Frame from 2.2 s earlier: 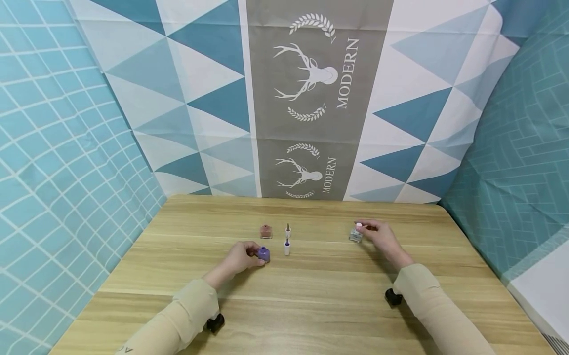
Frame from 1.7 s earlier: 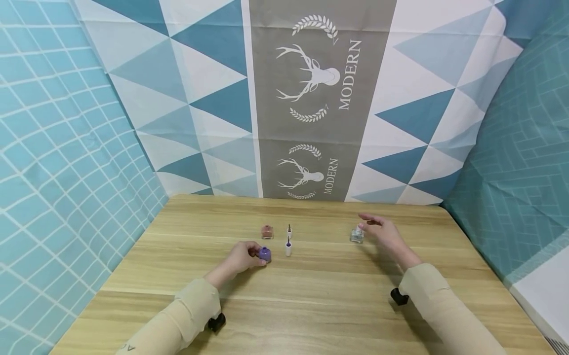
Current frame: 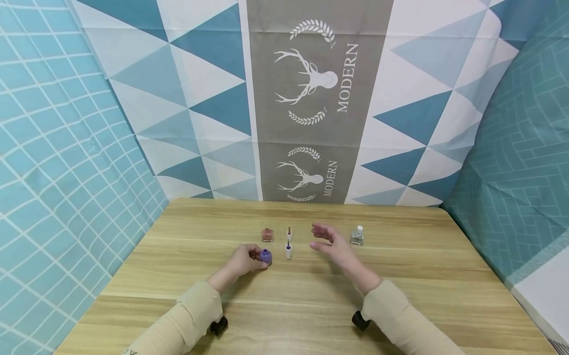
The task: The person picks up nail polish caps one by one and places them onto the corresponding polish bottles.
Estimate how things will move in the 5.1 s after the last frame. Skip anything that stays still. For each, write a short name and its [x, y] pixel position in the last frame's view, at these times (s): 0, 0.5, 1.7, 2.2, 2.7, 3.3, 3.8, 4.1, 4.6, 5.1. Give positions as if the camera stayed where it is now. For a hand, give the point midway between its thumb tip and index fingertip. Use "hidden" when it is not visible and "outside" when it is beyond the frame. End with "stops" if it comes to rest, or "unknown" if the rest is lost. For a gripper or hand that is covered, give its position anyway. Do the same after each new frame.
purple nail polish bottle: [266, 258] [265, 257] [266, 257] [267, 256] [267, 254] [270, 244] [275, 233] [284, 232] [299, 239] [309, 248]
white cap with purple brush: [288, 252] [288, 252] [289, 251] [289, 250] [300, 244] [321, 229] [335, 216] [345, 211] [354, 209] [353, 216]
left hand: [260, 264] [260, 264] [260, 264] [260, 263] [261, 261] [264, 252] [269, 240] [278, 240] [294, 247] [305, 255]
right hand: [307, 236] [296, 248] [283, 254] [283, 254] [295, 249] [315, 232] [330, 220] [339, 214] [351, 214] [351, 217]

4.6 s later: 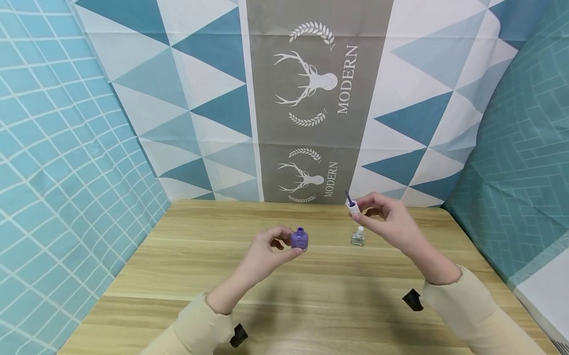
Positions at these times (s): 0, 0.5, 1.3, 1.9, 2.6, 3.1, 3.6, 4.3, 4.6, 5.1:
purple nail polish bottle: [300, 240] [310, 248] [317, 253] [319, 258] [320, 259] [321, 260] [325, 262] stops
white cap with purple brush: [354, 209] [353, 216] [351, 226] [351, 232] [349, 236] [348, 238] [345, 242] [338, 246] [336, 244] [334, 242]
left hand: [294, 248] [305, 255] [312, 261] [315, 264] [316, 266] [317, 267] [320, 269] stops
right hand: [350, 214] [350, 218] [347, 228] [346, 234] [343, 239] [342, 242] [339, 245] [331, 248] [329, 245] [328, 244]

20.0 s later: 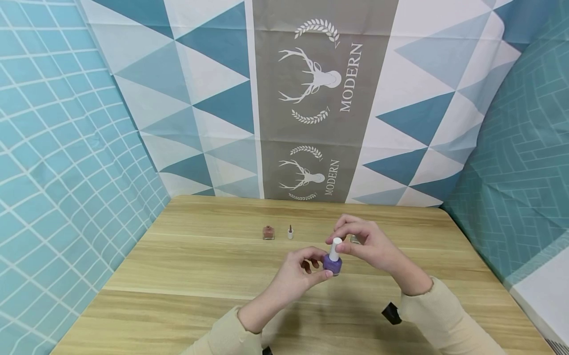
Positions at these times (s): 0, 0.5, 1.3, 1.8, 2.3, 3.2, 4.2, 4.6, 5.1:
purple nail polish bottle: [333, 264] [333, 265] [332, 262] [333, 261] [331, 258] [344, 252] [366, 245] stops
white cap with purple brush: [335, 248] [337, 249] [335, 245] [336, 245] [334, 243] [349, 236] [370, 233] stops
left hand: [328, 269] [329, 269] [328, 266] [329, 265] [328, 263] [310, 245] [264, 222] [264, 223] [263, 228]
right hand: [327, 249] [330, 251] [328, 241] [328, 242] [326, 241] [343, 233] [365, 228] [365, 232] [367, 233]

